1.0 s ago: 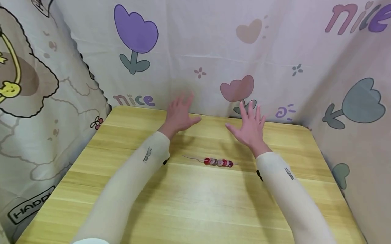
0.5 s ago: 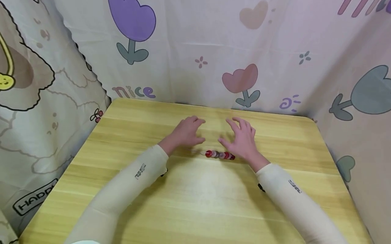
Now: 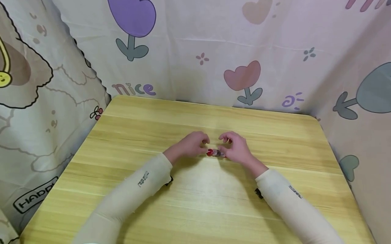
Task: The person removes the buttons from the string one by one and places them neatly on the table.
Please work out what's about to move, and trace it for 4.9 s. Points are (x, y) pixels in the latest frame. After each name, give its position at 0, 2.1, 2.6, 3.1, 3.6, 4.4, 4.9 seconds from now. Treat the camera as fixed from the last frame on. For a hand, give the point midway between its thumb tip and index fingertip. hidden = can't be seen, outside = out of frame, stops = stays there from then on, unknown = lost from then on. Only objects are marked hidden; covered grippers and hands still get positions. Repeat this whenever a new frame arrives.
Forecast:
right hand: (216, 144) (213, 154) stops

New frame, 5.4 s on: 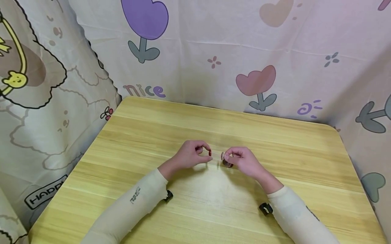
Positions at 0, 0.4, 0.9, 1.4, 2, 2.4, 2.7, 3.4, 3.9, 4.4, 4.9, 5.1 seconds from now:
red button: (210, 153) (208, 152) (205, 152) (202, 150) (196, 148) (193, 145) (191, 145) (188, 144) (185, 143) (183, 147) stops
left hand: (208, 157) (205, 156) (202, 155) (199, 154) (193, 151) (190, 149) (188, 148) (185, 146) (182, 147) (179, 151) (180, 151) (183, 150)

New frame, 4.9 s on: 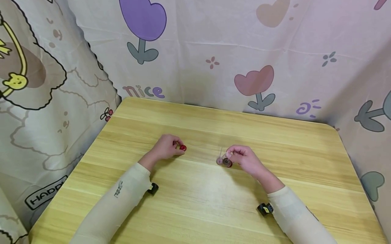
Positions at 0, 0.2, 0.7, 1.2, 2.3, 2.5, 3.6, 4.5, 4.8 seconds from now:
pale pink button: (219, 161) (219, 161) (219, 161) (219, 161) (214, 155) (211, 154) (213, 147) stops
left hand: (179, 151) (182, 150) (207, 150) (217, 156) (209, 152) (207, 151) (208, 146) stops
right hand: (223, 156) (223, 157) (223, 156) (223, 156) (227, 156) (230, 156) (234, 152) (223, 150) (221, 151)

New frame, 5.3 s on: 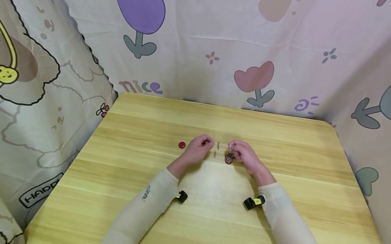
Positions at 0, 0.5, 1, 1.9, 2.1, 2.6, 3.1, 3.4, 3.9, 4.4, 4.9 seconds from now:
pale pink button: (218, 145) (214, 146) (219, 149) (220, 150) (221, 150) (219, 150) (212, 149) (205, 146) (199, 145) (179, 140) (170, 142)
left hand: (210, 145) (211, 146) (215, 148) (218, 152) (218, 152) (218, 153) (210, 152) (203, 149) (196, 148) (177, 144) (169, 144)
right hand: (227, 150) (223, 149) (220, 153) (223, 154) stops

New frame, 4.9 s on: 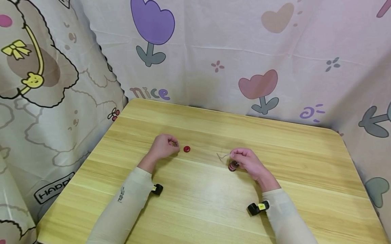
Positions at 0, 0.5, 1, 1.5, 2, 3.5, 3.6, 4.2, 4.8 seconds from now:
left hand: (174, 147) (174, 147) (180, 143) (221, 152) (224, 155) (226, 157) (225, 157) (211, 143) (209, 154)

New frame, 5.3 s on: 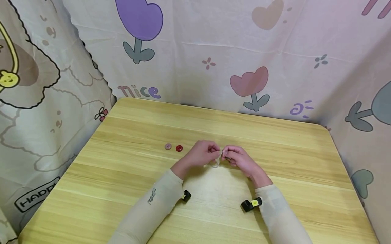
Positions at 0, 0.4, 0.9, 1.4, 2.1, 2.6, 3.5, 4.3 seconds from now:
left hand: (217, 155) (214, 153) (212, 149) (214, 150) (213, 150) (216, 150) (214, 152) (213, 154)

